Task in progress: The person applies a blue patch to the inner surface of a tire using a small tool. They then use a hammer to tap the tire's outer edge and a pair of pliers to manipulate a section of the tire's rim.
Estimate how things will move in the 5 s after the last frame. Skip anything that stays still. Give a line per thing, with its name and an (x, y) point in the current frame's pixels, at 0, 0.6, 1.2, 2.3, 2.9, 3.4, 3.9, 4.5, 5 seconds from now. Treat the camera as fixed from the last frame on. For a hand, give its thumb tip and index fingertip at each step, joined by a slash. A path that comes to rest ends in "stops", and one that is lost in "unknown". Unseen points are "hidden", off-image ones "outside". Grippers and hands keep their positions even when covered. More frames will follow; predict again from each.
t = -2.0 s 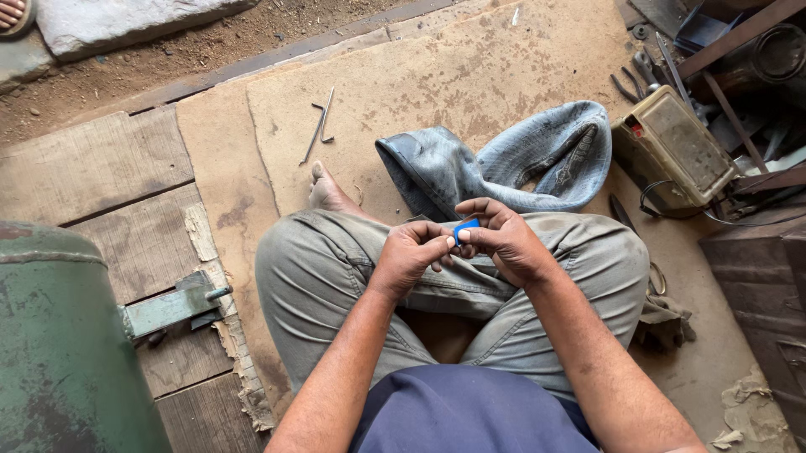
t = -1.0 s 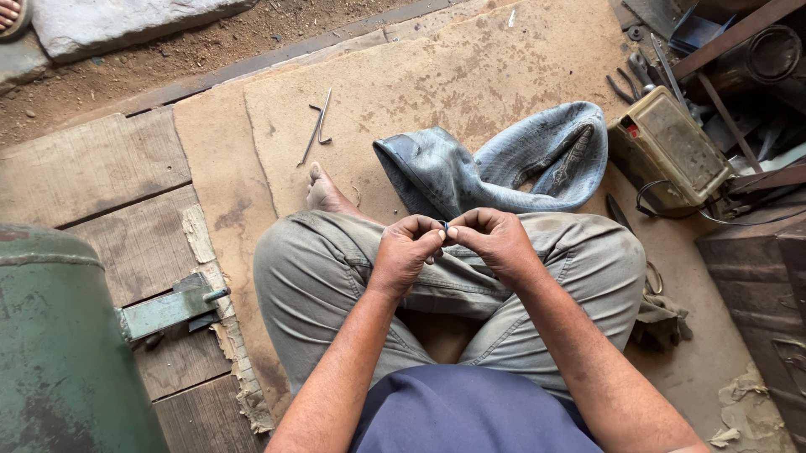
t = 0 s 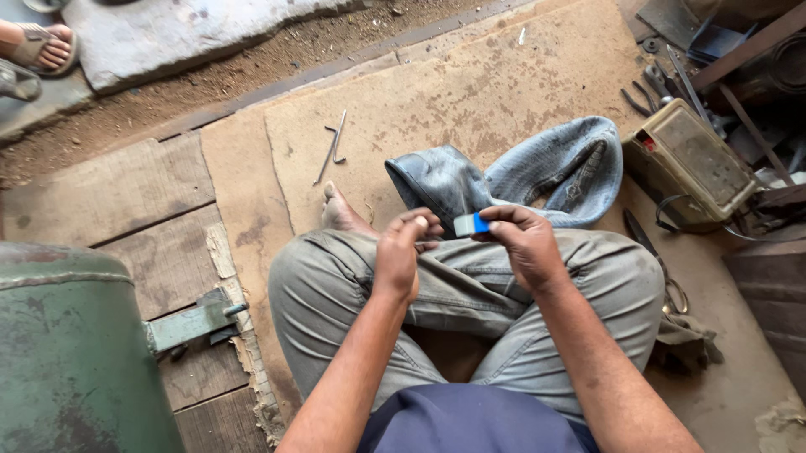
grey rubber inner tube: (501, 180) (502, 161) (496, 77) (482, 71) (474, 106) (473, 96) (470, 106) (464, 118) (462, 118)
black rubber repair patch: (470, 225) (498, 143) (528, 102) (545, 105) (495, 79) (473, 68) (461, 73) (419, 85) (417, 93)
blue patch backing film: (480, 223) (503, 163) (530, 95) (547, 97) (513, 71) (486, 51) (473, 54) (420, 73) (418, 81)
left hand: (418, 222)/(426, 215) (392, 135)/(416, 139) (402, 108)/(432, 108) (396, 119)/(405, 78) (418, 134)/(410, 79) (417, 124)/(408, 79) (416, 125)/(407, 81) stops
right hand: (492, 224)/(484, 215) (515, 136)/(510, 126) (539, 92)/(534, 90) (557, 96)/(551, 93) (521, 66)/(518, 56) (497, 54)/(492, 43) (484, 55)/(480, 44) (427, 78)/(423, 69) (426, 85)/(421, 78)

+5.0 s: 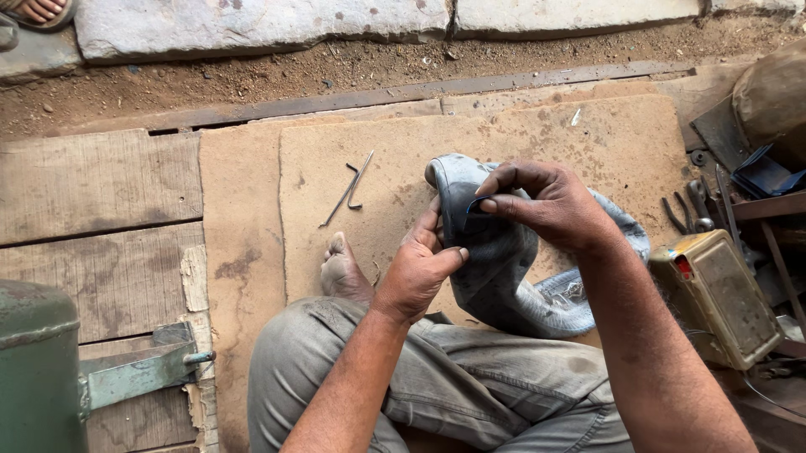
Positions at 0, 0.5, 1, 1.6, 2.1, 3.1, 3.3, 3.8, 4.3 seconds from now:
black rubber repair patch: (475, 213) (474, 214) (477, 230) (479, 234) (482, 240) (478, 221) (471, 222) stops
blue patch backing film: (480, 200) (479, 200) (486, 231) (491, 235) (491, 246) (489, 215) (481, 215) stops
right hand: (489, 210)/(484, 196) (487, 209)/(484, 196) (498, 244)/(492, 231) (503, 247)/(500, 236) (500, 251)/(499, 245) (501, 220)/(499, 209) (494, 219)/(491, 207) stops

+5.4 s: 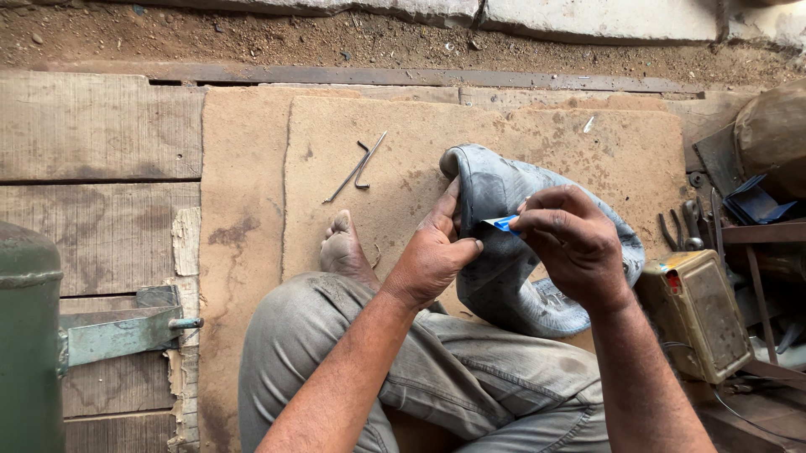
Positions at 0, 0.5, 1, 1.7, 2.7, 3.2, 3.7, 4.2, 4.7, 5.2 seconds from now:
black rubber repair patch: (496, 225) (495, 214) (492, 212) (517, 250) (495, 217) (502, 212) (496, 217) (494, 217) (489, 227) (492, 226)
blue patch backing film: (505, 224) (498, 203) (496, 198) (529, 249) (504, 209) (513, 206) (503, 210) (500, 209) (498, 231) (501, 228)
left hand: (479, 245)/(473, 173) (479, 246)/(473, 173) (477, 246)/(469, 173) (476, 241)/(464, 162) (475, 246)/(465, 163) (476, 245)/(466, 161) (475, 245)/(466, 161) (476, 245)/(465, 161) (474, 246)/(464, 162) (473, 245)/(459, 158)
right hand: (516, 234)/(515, 224) (512, 210)/(511, 201) (506, 206)/(509, 195) (536, 249)/(543, 249) (516, 215)/(517, 203) (527, 213)/(526, 199) (518, 216)/(514, 203) (515, 215)/(512, 202) (508, 236)/(508, 226) (515, 237)/(514, 227)

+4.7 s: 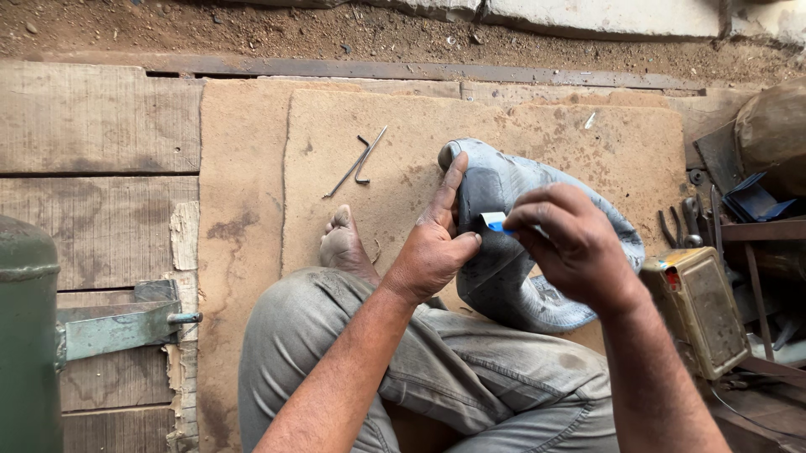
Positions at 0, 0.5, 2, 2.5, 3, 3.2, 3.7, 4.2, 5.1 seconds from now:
black rubber repair patch: (489, 223) (491, 222) (491, 225) (493, 223) (505, 231) (504, 223) (492, 217) stops
blue patch backing film: (497, 226) (500, 224) (498, 229) (503, 222) (515, 231) (517, 223) (501, 213) (496, 214) (497, 226)
left hand: (472, 242)/(464, 157) (472, 241)/(458, 153) (493, 236)/(460, 167) (491, 238)/(459, 167) (482, 234)/(450, 162) stops
right hand: (507, 232)/(508, 222) (514, 233)/(513, 223) (512, 240)/(508, 230) (516, 228)/(517, 217) (523, 237)/(531, 232) (528, 225)/(533, 218) (516, 219)/(516, 208) (512, 220)/(512, 207) (508, 233)/(509, 225)

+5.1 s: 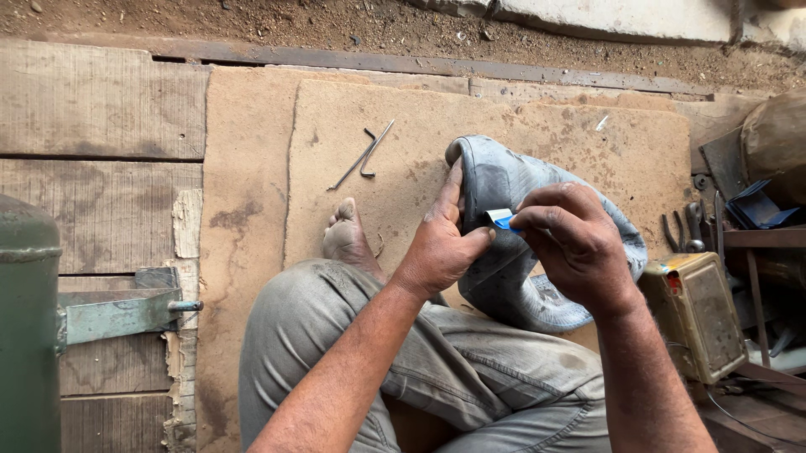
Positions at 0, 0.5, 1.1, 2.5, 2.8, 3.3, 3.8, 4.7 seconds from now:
grey rubber inner tube: (531, 234) (531, 236) (531, 234) (531, 245) (531, 245) (526, 246) (530, 252) (656, 199)
black rubber repair patch: (499, 219) (495, 213) (492, 210) (482, 209) (479, 212) (473, 225) (464, 216) (561, 198)
blue patch backing film: (506, 223) (502, 212) (495, 202) (481, 191) (475, 194) (542, 173) (597, 132) (597, 132)
left hand: (490, 231)/(461, 160) (494, 230)/(465, 159) (492, 229)/(470, 164) (484, 212)/(481, 206) (490, 212)/(484, 209) (478, 199)/(482, 209) (482, 218)/(478, 199) (580, 216)/(578, 186)
right hand: (516, 231)/(517, 222) (513, 221)/(514, 210) (505, 213)/(507, 200) (499, 187)/(497, 176) (495, 188)/(492, 180) (566, 173)/(565, 159) (515, 253)/(494, 252) (634, 246)/(644, 251)

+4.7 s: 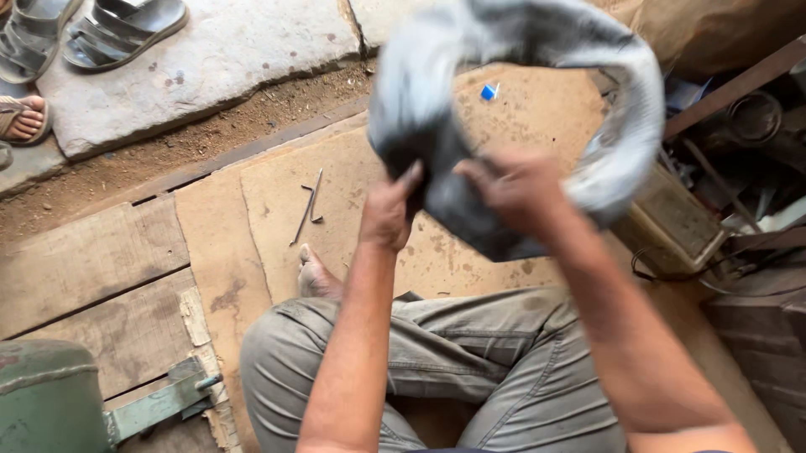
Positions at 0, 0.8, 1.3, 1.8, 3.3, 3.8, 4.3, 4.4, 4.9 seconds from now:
grey rubber inner tube: (516, 126) (487, 175) (476, 176) (482, 165) stops
black rubber repair patch: (407, 161) (405, 224) (389, 219) stops
olive tin box with hinged lid: (667, 226) (667, 226) (651, 211) (692, 198) (554, 183) stops
left hand: (417, 168)/(419, 146) (416, 224)/(408, 233) (398, 218)/(382, 227) (417, 230)/(391, 197) (404, 232)/(373, 186) (398, 243)/(379, 190) (403, 242)/(377, 188) stops
right hand: (465, 172)/(483, 172) (691, 186)/(696, 188) (654, 238)/(688, 187) (669, 208)/(678, 200) (366, 161)/(375, 163) (371, 161)/(377, 161) (370, 161)/(375, 158) (374, 173)/(380, 172) (374, 148)/(381, 149)

